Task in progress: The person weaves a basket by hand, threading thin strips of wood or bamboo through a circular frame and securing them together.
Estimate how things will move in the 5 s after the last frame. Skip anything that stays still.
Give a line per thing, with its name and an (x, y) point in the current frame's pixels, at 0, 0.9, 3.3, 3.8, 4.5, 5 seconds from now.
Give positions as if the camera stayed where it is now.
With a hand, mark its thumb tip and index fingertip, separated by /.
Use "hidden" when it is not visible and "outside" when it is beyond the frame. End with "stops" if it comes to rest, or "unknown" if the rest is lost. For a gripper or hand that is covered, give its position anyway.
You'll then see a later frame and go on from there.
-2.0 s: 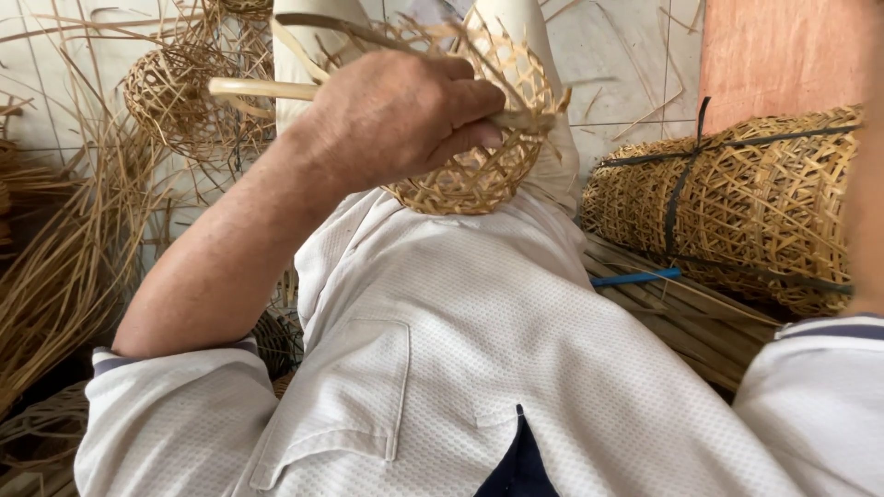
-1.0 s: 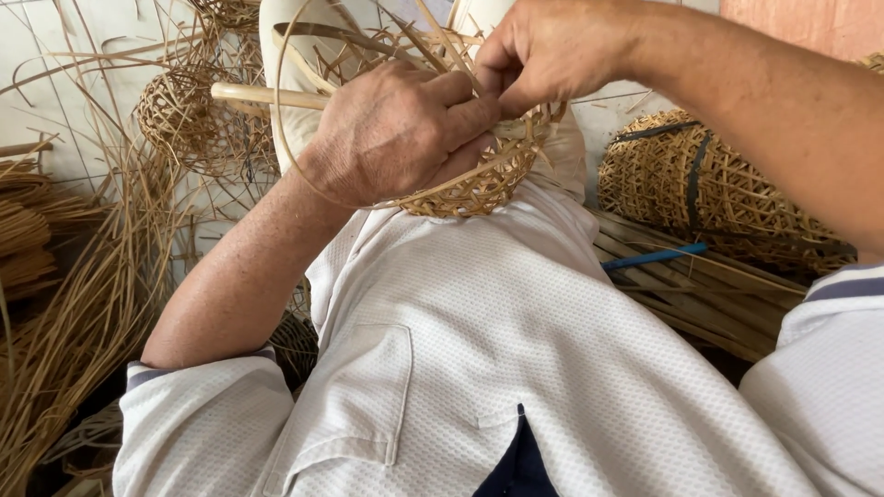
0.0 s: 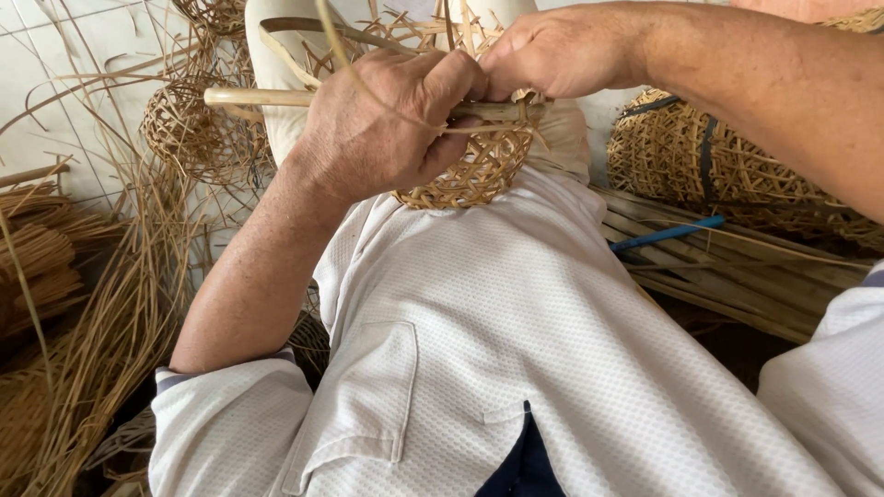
small open-weave bamboo basket with rim hoop: (456, 124) (458, 118) (305, 44) outside (302, 37) (364, 63)
long thin bamboo binding strip: (345, 55) (381, 43) hidden hidden (446, 23) (564, 155)
left hand: (474, 118)/(469, 94) (481, 123)/(455, 103) outside outside outside (371, 23)/outside
right hand: (485, 89)/(498, 121) (520, 151)/(472, 133) unknown

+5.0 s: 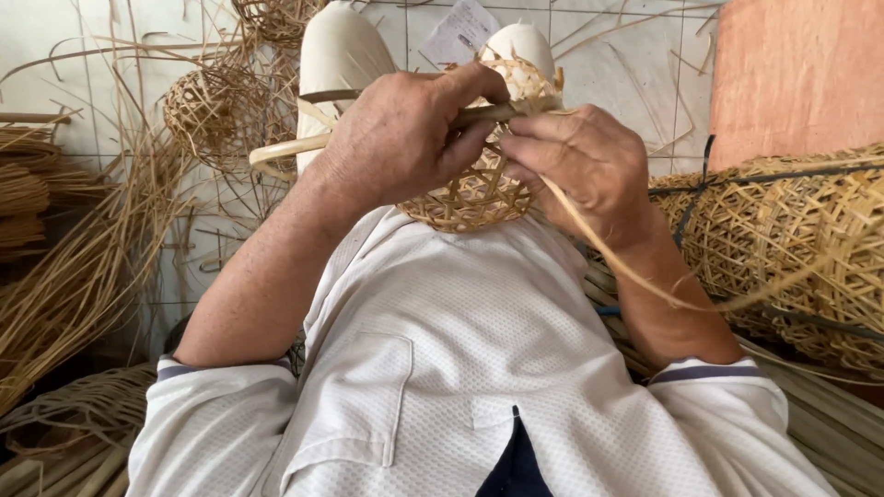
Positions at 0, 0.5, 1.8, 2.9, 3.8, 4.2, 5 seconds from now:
small open-weave bamboo basket with rim hoop: (470, 152) (481, 154) (481, 155) (482, 154) (503, 153) (499, 153) (496, 160)
long thin bamboo binding strip: (622, 265) (621, 292) (618, 275) (661, 204) (659, 196) (646, 246) (530, 110)
left hand: (487, 124)/(491, 96) (499, 138)/(508, 115) (515, 156)/(494, 143) (515, 137)/(487, 139) (510, 141)/(488, 138) (511, 143)/(486, 141) (523, 160)/(495, 141)
right hand: (498, 156)/(504, 139) (510, 197)/(515, 186) (537, 159)/(526, 140) (571, 169)/(575, 157) (604, 193)/(594, 179) (580, 218)/(583, 200) (521, 73)/(519, 95)

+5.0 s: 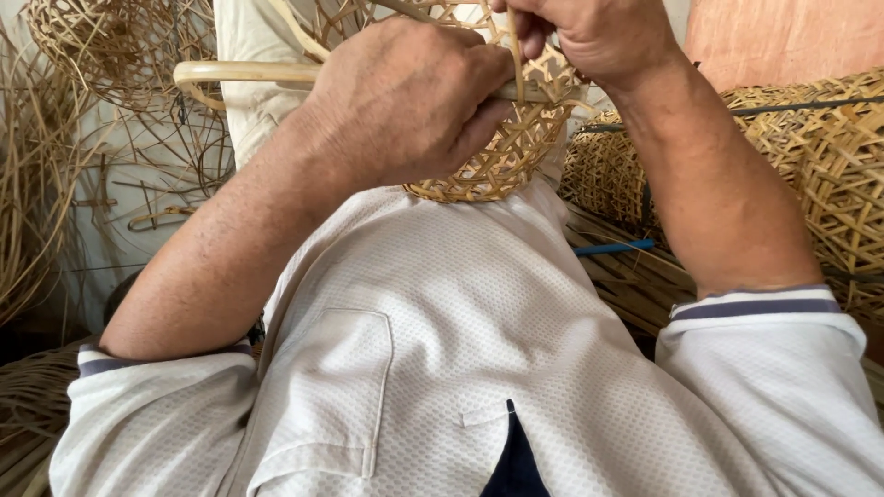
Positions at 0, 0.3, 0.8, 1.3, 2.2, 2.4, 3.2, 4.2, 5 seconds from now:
small open-weave bamboo basket with rim hoop: (477, 110) (486, 107) (486, 96) (491, 104) (470, 102) (469, 104) (476, 109) (452, 117) (467, 128)
long thin bamboo binding strip: (515, 41) (526, 72) outside outside outside outside outside hidden hidden
left hand: (509, 110)/(475, 85) (511, 114)/(529, 59) (523, 103)/(513, 69) (530, 108)/(516, 77) (535, 66)/(476, 85) (525, 73)/(522, 65) (520, 63)/(501, 57) (445, 98)/(422, 42) (449, 106)/(464, 63)
right hand: outside/(502, 20) (506, 3)/(516, 21) (549, 90)/(530, 77) (531, 88)/(582, 102) (522, 119)/(548, 114) (530, 120)/(545, 116) (517, 99)/(546, 114) (507, 61)/(512, 89) (522, 81)/(516, 106)

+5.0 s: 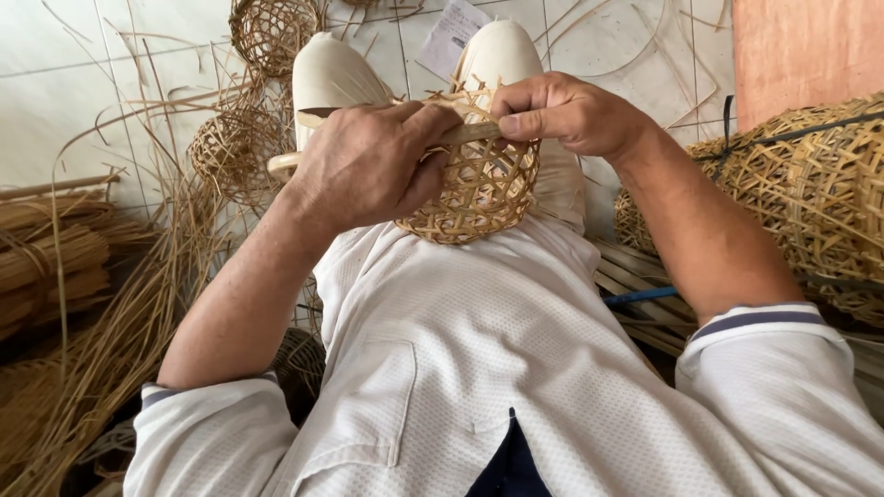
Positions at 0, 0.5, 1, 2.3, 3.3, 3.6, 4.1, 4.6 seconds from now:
small open-weave bamboo basket with rim hoop: (463, 168) (467, 183) (453, 169) (431, 137) (453, 132) (451, 131) (456, 130) (463, 157)
long thin bamboo binding strip: hidden (455, 122) (454, 106) (418, 174) (416, 180) (417, 182) (412, 118) (447, 68)
left hand: (440, 152)/(452, 121) (437, 169)/(450, 146) (444, 146)/(447, 88) (388, 169)/(366, 168) (369, 126)/(360, 137) (367, 137)/(354, 147) (455, 202)/(448, 141) (447, 128)/(451, 111)
right hand: (503, 127)/(507, 146) (501, 136)/(496, 154) (477, 123)/(489, 135) (501, 195)/(510, 189) (500, 244)/(506, 213) (495, 236)/(502, 209) (516, 164)/(528, 169) (508, 118)/(515, 131)

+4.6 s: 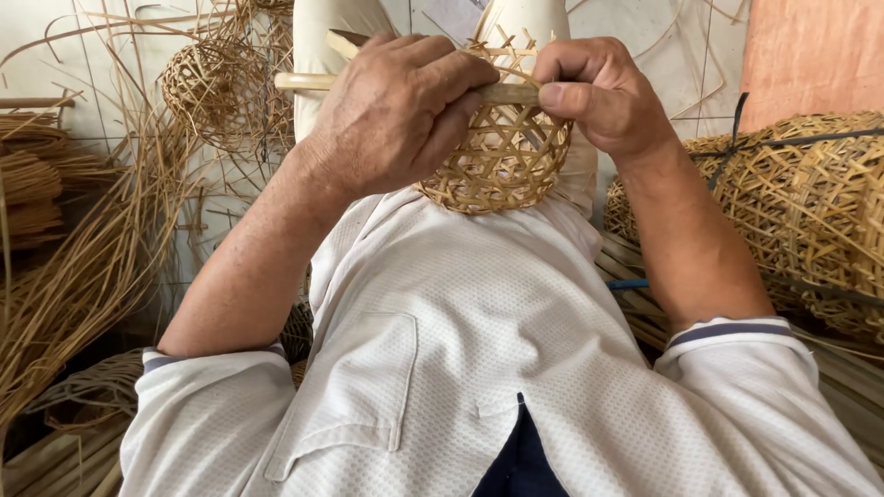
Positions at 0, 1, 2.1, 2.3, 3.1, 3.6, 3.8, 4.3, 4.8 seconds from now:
small open-weave bamboo basket with rim hoop: (490, 131) (487, 125) (468, 171) (464, 184) (481, 94) (472, 108) (471, 132) (478, 146) (484, 145)
long thin bamboo binding strip: (483, 28) (475, 15) hidden hidden hidden hidden hidden hidden (514, 87)
left hand: (483, 98)/(489, 79) (470, 106)/(459, 88) (472, 133)/(443, 117) (466, 136)/(437, 127) (497, 45)/(462, 30) (488, 59)/(476, 45) (495, 91)/(468, 93) (504, 121)/(473, 94) (505, 119)/(481, 46)
right hand: (543, 94)/(546, 109) (552, 103)/(565, 118) (496, 120)/(490, 129) (492, 129)/(507, 148) (527, 31)/(519, 46) (521, 69)/(523, 91) (521, 94)/(523, 115) (495, 98)/(503, 129) (491, 70)/outside

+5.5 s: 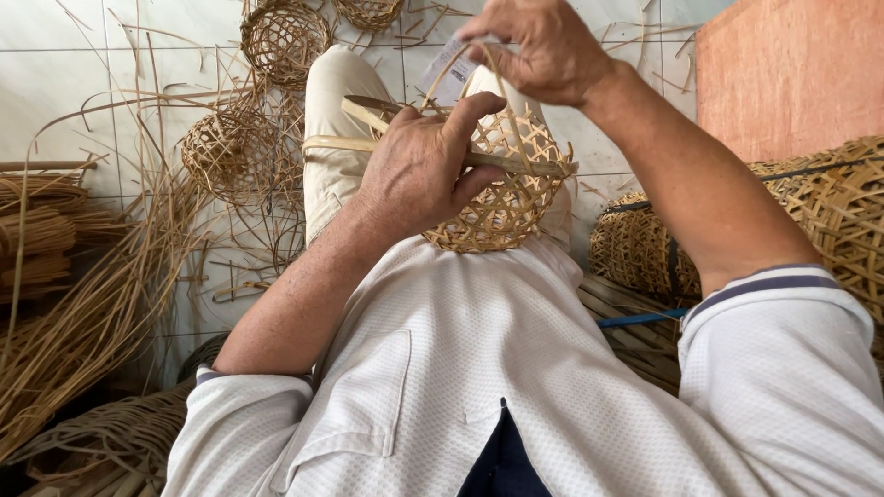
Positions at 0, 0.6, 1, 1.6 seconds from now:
long thin bamboo binding strip: (477, 47) (537, 34) (520, 26) (561, 39)
left hand: (506, 172)/(490, 107) (510, 173)/(501, 115) (517, 177)/(502, 126) (516, 177)/(503, 130)
right hand: (467, 51)/(459, 41) (501, 46)/(501, 63) (535, 21)/(461, 1) (565, 43)/(541, 49)

